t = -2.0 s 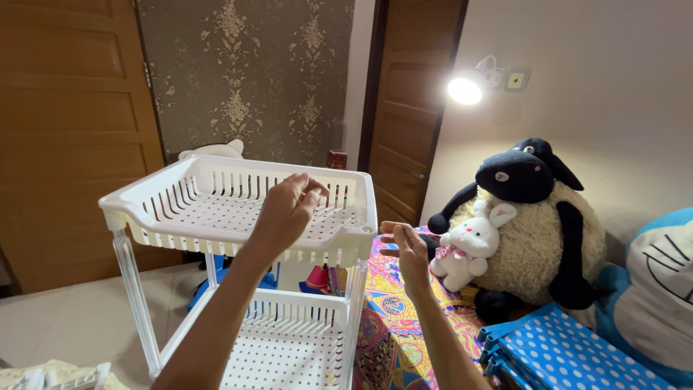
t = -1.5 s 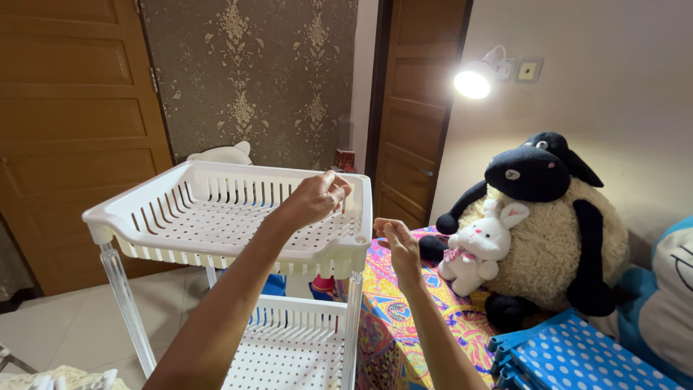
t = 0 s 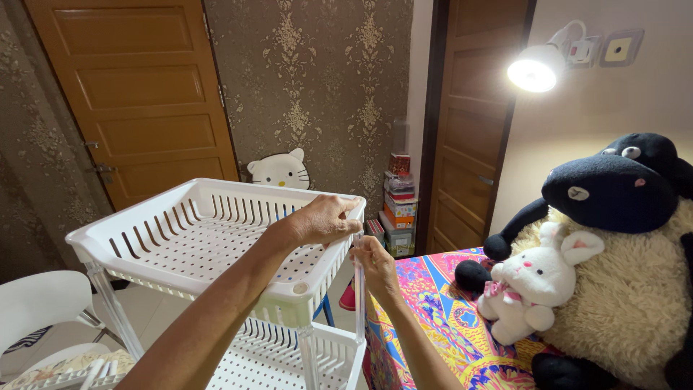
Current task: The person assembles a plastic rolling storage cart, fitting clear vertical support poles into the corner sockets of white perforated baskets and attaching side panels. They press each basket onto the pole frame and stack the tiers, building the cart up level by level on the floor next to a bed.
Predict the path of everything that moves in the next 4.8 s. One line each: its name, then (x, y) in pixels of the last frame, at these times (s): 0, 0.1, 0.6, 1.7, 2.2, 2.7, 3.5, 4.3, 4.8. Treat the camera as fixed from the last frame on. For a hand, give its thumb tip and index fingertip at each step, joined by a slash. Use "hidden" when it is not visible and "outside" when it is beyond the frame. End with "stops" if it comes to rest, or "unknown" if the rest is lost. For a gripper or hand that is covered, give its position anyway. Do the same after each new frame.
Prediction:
white two-tier basket rack with clear poles: (222, 251) (222, 249) (226, 252) (221, 250) (220, 253) (219, 250) (207, 261) (229, 261) (226, 267)
left hand: (358, 225)/(354, 217) (357, 224)/(353, 218) (359, 228)/(360, 212) (309, 216)/(303, 222) (258, 240)/(254, 246) (268, 251)/(266, 251) (67, 267)/(69, 254) (96, 284)/(111, 282) (122, 334)/(125, 332)
right hand: (352, 244)/(351, 241) (352, 244)/(352, 241) (357, 243)/(352, 242) (346, 194)/(344, 183) (295, 268)/(274, 233) (282, 265)/(288, 269) (226, 284)/(246, 262) (354, 259)/(356, 263) (339, 256)/(362, 232)

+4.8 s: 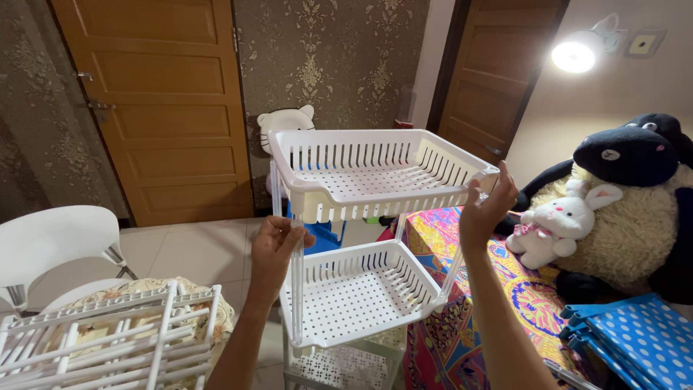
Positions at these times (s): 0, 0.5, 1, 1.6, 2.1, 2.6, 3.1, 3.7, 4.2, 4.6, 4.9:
white two-tier basket rack with clear poles: (374, 184) (376, 185) (374, 185) (361, 177) (366, 182) (360, 180) (365, 179) (368, 181) (366, 179) (370, 180) (376, 181)
left hand: (299, 229)/(296, 229) (293, 241)/(309, 243) (295, 241)/(311, 248) (276, 231)/(283, 226) (289, 230)/(300, 226) (271, 219)/(290, 219) (271, 170)/(303, 169) (277, 180)/(302, 179) (290, 178)/(305, 171) (281, 165)/(311, 169) (285, 169)/(313, 166)
right hand: (477, 177)/(500, 159) (324, 184)/(314, 172) (294, 192)/(296, 180) (336, 204)/(330, 190) (429, 186)/(425, 192) (353, 185)/(348, 176) (330, 190)/(334, 182) (347, 198)/(349, 185) (465, 159)/(411, 181) (464, 163)/(422, 176) (453, 174)/(429, 175)

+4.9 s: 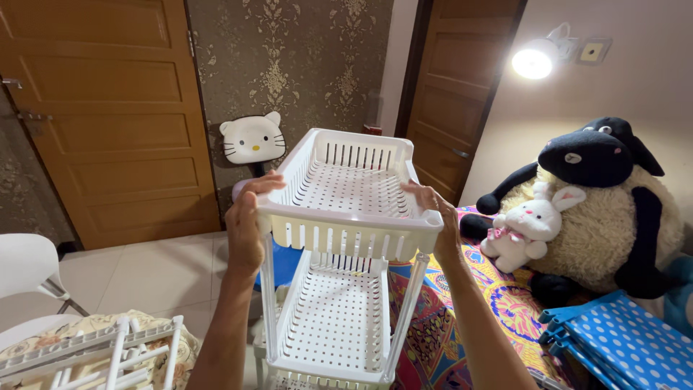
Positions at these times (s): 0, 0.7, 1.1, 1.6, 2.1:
white two-tier basket rack with clear poles: (350, 198) (342, 196) (347, 197) (330, 194) (291, 205)
left hand: (246, 193)/(280, 187) (343, 241)/(341, 208) (272, 235)/(245, 205) (239, 245)/(248, 232) (218, 296)/(230, 283)
right hand: (431, 188)/(405, 188) (361, 300)/(380, 279) (421, 227)/(395, 225) (420, 228)/(391, 259) (301, 192)/(313, 229)

